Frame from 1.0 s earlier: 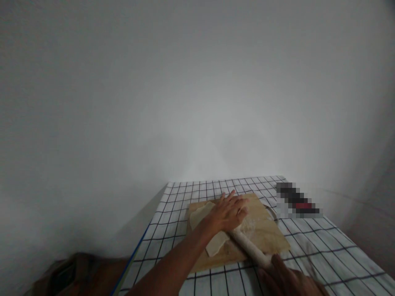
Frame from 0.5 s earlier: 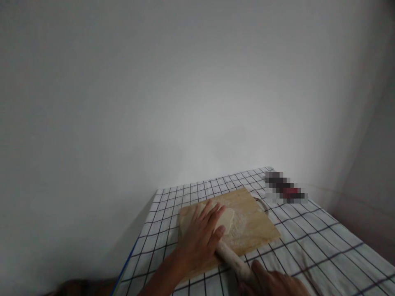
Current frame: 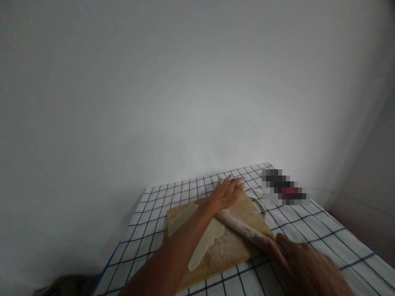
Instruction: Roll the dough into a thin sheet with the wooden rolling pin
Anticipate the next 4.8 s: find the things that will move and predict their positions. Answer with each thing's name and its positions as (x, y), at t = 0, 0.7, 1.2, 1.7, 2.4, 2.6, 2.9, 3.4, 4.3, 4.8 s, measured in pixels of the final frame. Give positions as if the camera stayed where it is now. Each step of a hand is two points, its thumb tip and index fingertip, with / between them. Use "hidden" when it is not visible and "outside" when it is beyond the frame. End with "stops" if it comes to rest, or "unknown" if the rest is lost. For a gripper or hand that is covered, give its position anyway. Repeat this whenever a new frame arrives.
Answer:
wooden rolling pin: (250, 234) (214, 259) (232, 227) (250, 194) (244, 167) (243, 169) (245, 170) (245, 170) (242, 171) (238, 217)
flattened sheet of dough: (197, 233) (197, 233) (197, 233) (195, 236) (203, 231) (201, 229) (201, 234) (198, 233) (207, 227) (206, 228)
left hand: (244, 185)/(246, 179) (211, 211)/(219, 200) (152, 193)/(167, 187) (179, 218)/(185, 211) (201, 234)/(199, 211) (211, 237)/(214, 214) (195, 224)/(194, 206) (189, 225)/(181, 224) (201, 196)/(204, 195) (200, 211)/(207, 202)

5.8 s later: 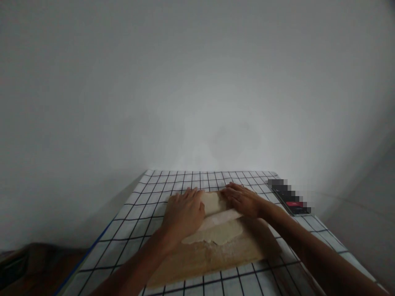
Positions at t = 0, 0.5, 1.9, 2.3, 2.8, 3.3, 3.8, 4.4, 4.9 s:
wooden rolling pin: (218, 219) (221, 227) (224, 230) (225, 243) (219, 216) (220, 219) (222, 237) (212, 215) (210, 206)
left hand: (201, 203)/(205, 193) (206, 209)/(209, 192) (209, 217)/(212, 197) (211, 231)/(213, 207) (206, 198)/(206, 187) (209, 203)/(208, 190) (212, 227)/(213, 205) (199, 199)/(200, 191) (199, 185)/(196, 189)
right hand: (230, 199)/(222, 193) (238, 211)/(229, 198) (241, 219)/(233, 205) (245, 242)/(237, 218) (228, 194)/(226, 187) (232, 200)/(227, 191) (241, 221)/(235, 212) (218, 191)/(218, 193) (217, 183)/(219, 186)

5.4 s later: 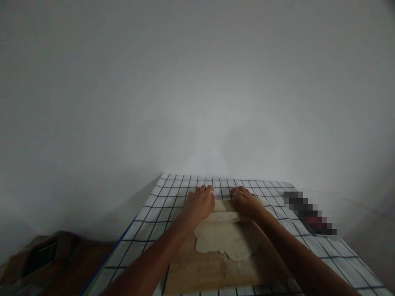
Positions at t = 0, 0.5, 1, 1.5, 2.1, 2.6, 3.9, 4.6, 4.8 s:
wooden rolling pin: (223, 216) (224, 220) (225, 226) (223, 238) (223, 259) (229, 239) (225, 213) (226, 217) (225, 209)
left hand: (213, 194)/(213, 192) (214, 197)/(215, 189) (216, 203)/(219, 191) (212, 222)/(219, 204) (209, 257)/(216, 230) (218, 249)/(220, 224) (217, 200)/(218, 193) (216, 204)/(218, 195) (216, 195)/(216, 198)
right hand: (236, 198)/(232, 193) (237, 205)/(233, 202) (240, 211)/(236, 201) (239, 227)/(240, 214) (238, 271)/(239, 241) (249, 225)/(247, 229) (235, 202)/(232, 199) (236, 206)/(233, 203) (233, 194)/(234, 199)

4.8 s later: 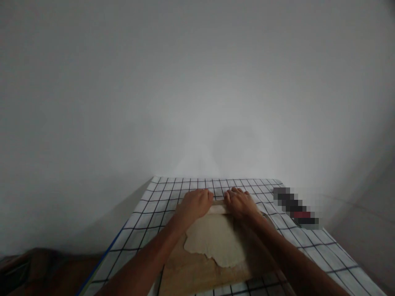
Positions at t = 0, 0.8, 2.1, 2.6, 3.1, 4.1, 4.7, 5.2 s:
wooden rolling pin: (218, 210) (223, 225) (241, 189) (245, 184) (248, 184) (255, 214) (258, 219) (259, 223)
flattened sheet of dough: (216, 234) (216, 234) (216, 248) (211, 243) (213, 233) stops
left hand: (209, 196)/(209, 199) (215, 218)/(217, 202) (208, 212)/(208, 211) (203, 202)/(204, 204) (194, 193)/(189, 180) (207, 213)/(216, 205) (256, 196)/(255, 190) (257, 199)/(251, 191)
right hand: (226, 194)/(227, 199) (234, 225)/(231, 210) (243, 202)/(245, 209) (245, 201)/(249, 208) (246, 200)/(249, 206) (262, 205)/(272, 217) (264, 207)/(257, 200) (271, 220)/(263, 217)

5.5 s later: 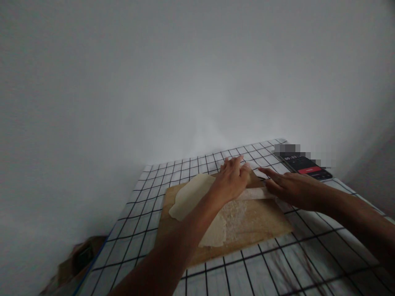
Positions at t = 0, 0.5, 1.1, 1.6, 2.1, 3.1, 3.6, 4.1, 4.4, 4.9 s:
wooden rolling pin: (256, 193) (259, 198) (265, 208) (259, 190) (252, 190) (254, 195) (265, 205) (288, 236) (282, 227) (251, 187)
left hand: (249, 166)/(245, 158) (248, 163)/(244, 155) (254, 175)/(254, 164) (237, 146)/(246, 151) (247, 166)/(246, 162) (249, 177)/(243, 165) (258, 196)/(247, 177) (275, 257)/(262, 214) (273, 240)/(258, 205) (244, 167)/(235, 160)
right hand: (271, 187)/(263, 185) (268, 186)/(258, 174) (281, 208)/(271, 192) (284, 192)/(295, 196) (266, 186)/(283, 196) (269, 195)/(284, 197) (273, 200)/(287, 201) (302, 234)/(297, 220) (296, 226)/(297, 213) (272, 181)/(275, 184)

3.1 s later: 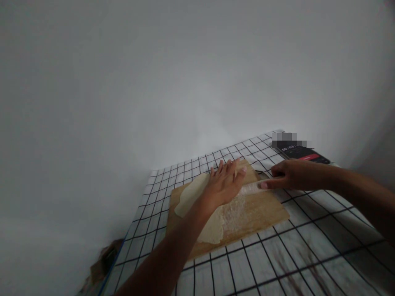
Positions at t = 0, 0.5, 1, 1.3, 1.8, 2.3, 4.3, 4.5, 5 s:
wooden rolling pin: (252, 187) (261, 196) (282, 222) (277, 214) (249, 181) (246, 173) (257, 179) (254, 180) (254, 177)
left hand: (244, 171)/(239, 160) (253, 187)/(243, 171) (270, 242)/(256, 204) (267, 227)/(252, 196) (240, 162)/(233, 156) (233, 152)/(233, 148) (193, 183)/(198, 177) stops
right hand: (265, 186)/(281, 186) (268, 190)/(284, 190) (295, 219)/(293, 207) (290, 212)/(292, 201) (266, 172)/(272, 175) (260, 163)/(265, 167) (270, 175)/(287, 178) stops

